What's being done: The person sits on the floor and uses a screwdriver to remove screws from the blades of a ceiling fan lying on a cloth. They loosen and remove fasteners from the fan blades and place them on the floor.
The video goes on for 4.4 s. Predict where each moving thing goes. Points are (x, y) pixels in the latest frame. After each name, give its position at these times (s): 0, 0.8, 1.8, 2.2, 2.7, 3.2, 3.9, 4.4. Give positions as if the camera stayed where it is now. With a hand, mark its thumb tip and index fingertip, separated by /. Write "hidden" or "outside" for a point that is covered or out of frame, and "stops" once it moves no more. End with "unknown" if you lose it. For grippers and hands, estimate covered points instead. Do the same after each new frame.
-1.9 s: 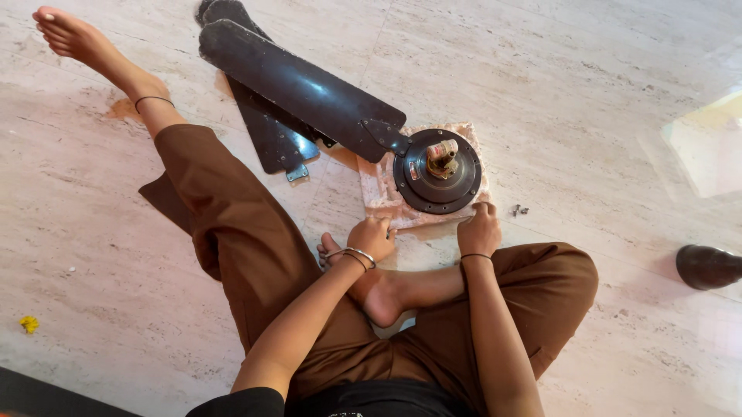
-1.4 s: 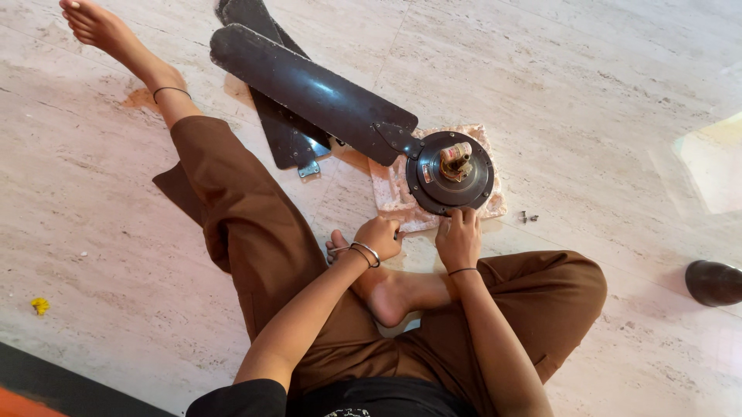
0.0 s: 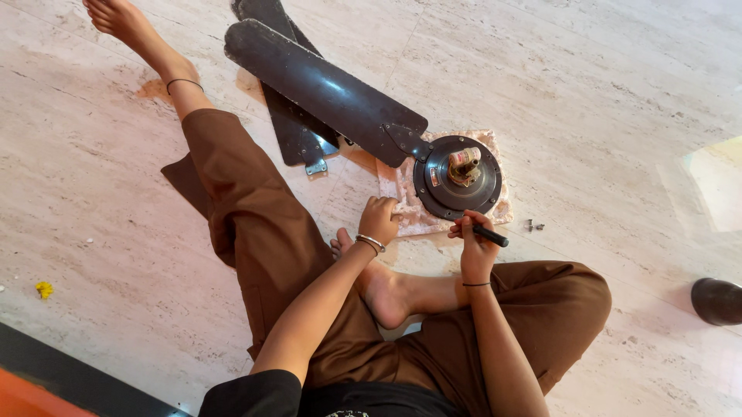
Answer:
black-handled screwdriver: (480, 232) (477, 228) (475, 231) (460, 242) (467, 228) (473, 222) (476, 180) (449, 140)
left hand: (397, 215)/(397, 204) (407, 228)/(401, 225) (409, 222)/(411, 214) (407, 215)/(404, 217) (409, 215)/(404, 218) (359, 186)/(359, 184) (332, 164)/(331, 152) (334, 164)/(333, 156)
right hand: (466, 218)/(466, 212) (465, 217)/(464, 210) (462, 222)/(464, 215) (449, 222)/(450, 217) (455, 220)/(455, 212) (458, 216)/(466, 211) (467, 180)/(480, 172) (446, 142)/(462, 120)

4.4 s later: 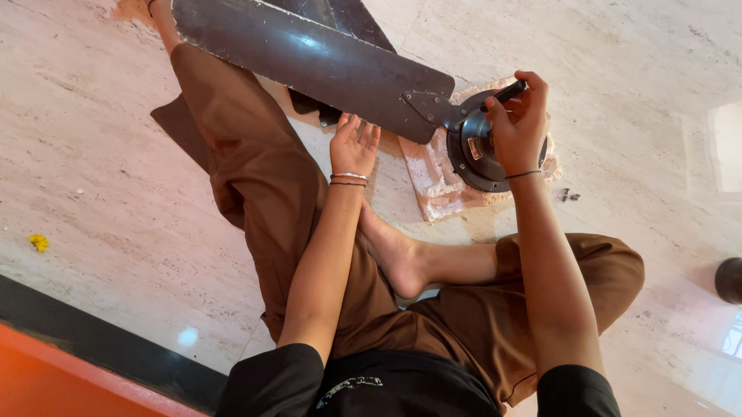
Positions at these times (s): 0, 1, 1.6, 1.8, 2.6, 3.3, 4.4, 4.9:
black-handled screwdriver: (496, 98) (493, 105) (483, 104) (480, 104) (468, 111) (474, 165) (504, 118) (502, 135)
left hand: (354, 117)/(351, 106) (357, 120)/(349, 115) (371, 134)/(366, 124) (402, 162)/(405, 163) (415, 160)/(417, 162) (418, 164)/(417, 159) (430, 172)/(431, 168) (425, 166)/(426, 161)
right hand: (492, 101)/(517, 75) (501, 95)/(508, 80) (487, 116)/(491, 118) (489, 116)/(493, 120) (471, 126)/(476, 131) (465, 150)/(489, 158) (497, 113)/(503, 110) (495, 133)/(501, 128)

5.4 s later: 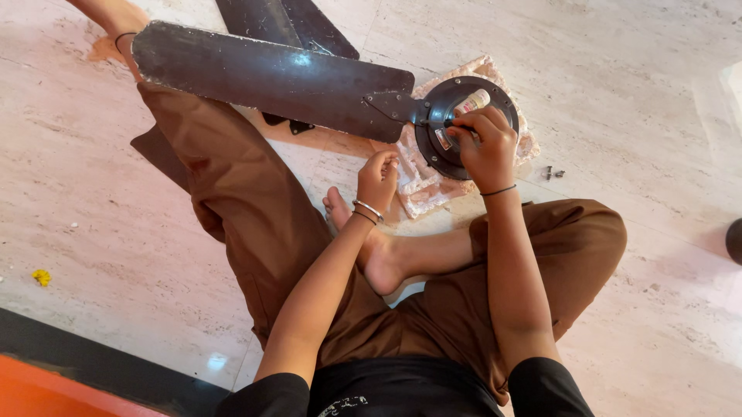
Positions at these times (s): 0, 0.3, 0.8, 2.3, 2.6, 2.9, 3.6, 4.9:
black-handled screwdriver: (459, 123) (455, 123) (456, 119) (422, 93) (416, 91) (417, 98) (432, 114) (415, 115)
left hand: (395, 163)/(396, 155) (396, 162)/(398, 149) (463, 119)/(479, 97) (432, 86)/(436, 72) (452, 90)/(426, 76) (468, 79)/(432, 101) (455, 109)/(460, 96) (453, 102)/(426, 99)
right hand: (454, 127)/(457, 121) (453, 125)/(462, 97) (459, 125)/(475, 87) (447, 137)/(447, 126) (449, 137)/(449, 128) (446, 134)/(445, 118) (424, 114)/(430, 99) (433, 118)/(436, 106)

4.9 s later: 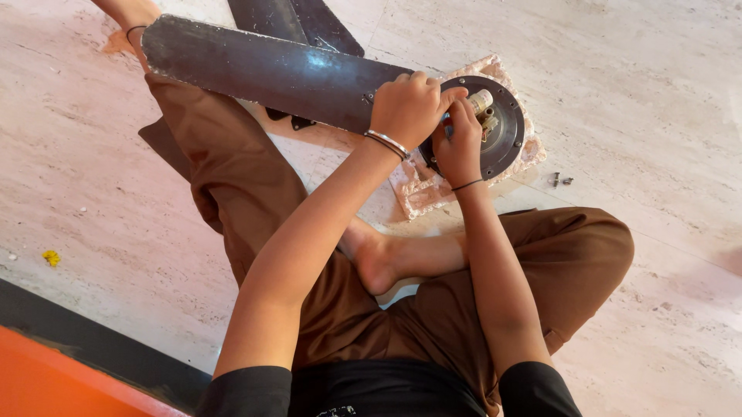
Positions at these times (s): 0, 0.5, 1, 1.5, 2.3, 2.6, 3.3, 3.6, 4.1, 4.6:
black-handled screwdriver: (417, 111) (425, 113) (425, 112) (423, 113) (467, 106) (469, 102) (474, 103) (471, 99) (461, 99) (462, 98)
left hand: (457, 98)/(430, 95) (455, 100)/(441, 97) (458, 108)/(443, 94) (457, 100)/(438, 90) (411, 169)/(411, 165) (427, 190)/(417, 180) (422, 202)/(416, 190) stops
right hand: (436, 115)/(439, 103) (436, 115)/(438, 103) (431, 121)/(434, 113) (431, 116)/(437, 112) (464, 112)/(479, 82) (463, 110)/(494, 78) (474, 107)/(502, 74) (463, 104)/(500, 70) (458, 106)/(474, 81) (457, 105)/(475, 81)

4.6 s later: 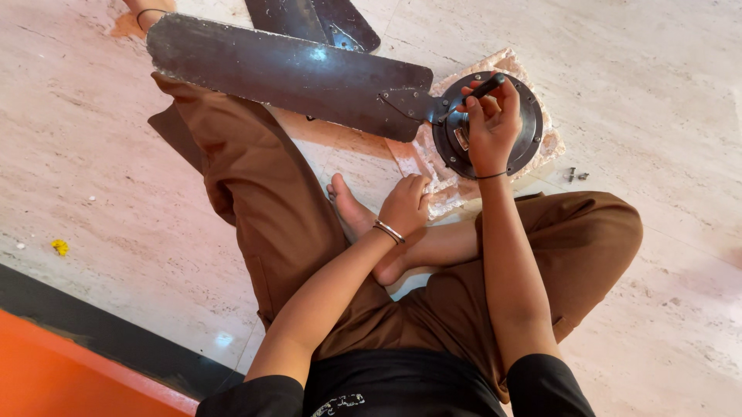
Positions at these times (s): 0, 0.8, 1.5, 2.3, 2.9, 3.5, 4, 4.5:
black-handled screwdriver: (478, 93) (468, 96) (459, 102) (465, 104) (468, 102) (466, 104) (473, 153) (489, 157)
right hand: (472, 99)/(492, 75) (459, 100)/(481, 73) (462, 102)/(457, 85) (477, 96)/(478, 85) (471, 100)/(479, 87) (497, 103)/(489, 82) (440, 121)/(440, 110) (463, 127)/(462, 128)

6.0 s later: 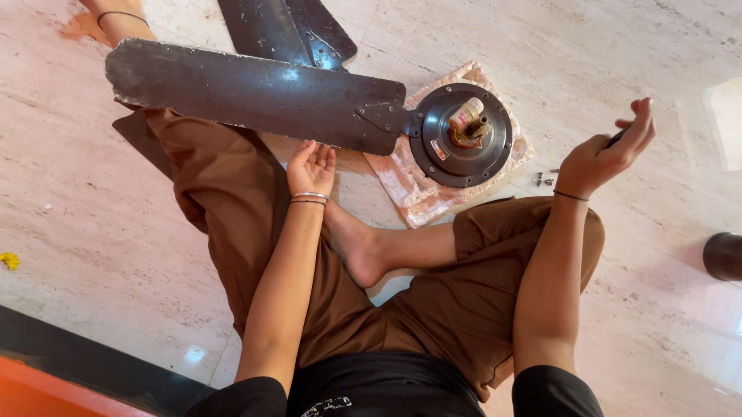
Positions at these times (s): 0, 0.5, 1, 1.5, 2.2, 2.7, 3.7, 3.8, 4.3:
black ceiling fan motor with one blade: (430, 126) (429, 129) (426, 129) (425, 129) (425, 130) (426, 129) (444, 129) stops
black-handled screwdriver: (612, 141) (509, 116) (453, 104) (459, 109) (455, 110) (452, 108) (430, 86) (429, 84) (392, 103)
left hand: (311, 144)/(307, 144) (307, 138)/(311, 148) (310, 140)/(312, 147) (318, 140)/(321, 149) (320, 142)/(322, 149) (320, 141)/(322, 150) (321, 144)/(325, 154) (324, 147)/(327, 156) (412, 105)/(394, 86)
right hand: (611, 138)/(646, 97) (511, 117)/(545, 95) (461, 105)/(469, 88) (466, 106)/(472, 88) (465, 109)/(472, 93) (458, 106)/(466, 89) (423, 76)/(422, 86) (421, 65)/(423, 90) (403, 63)/(399, 94)

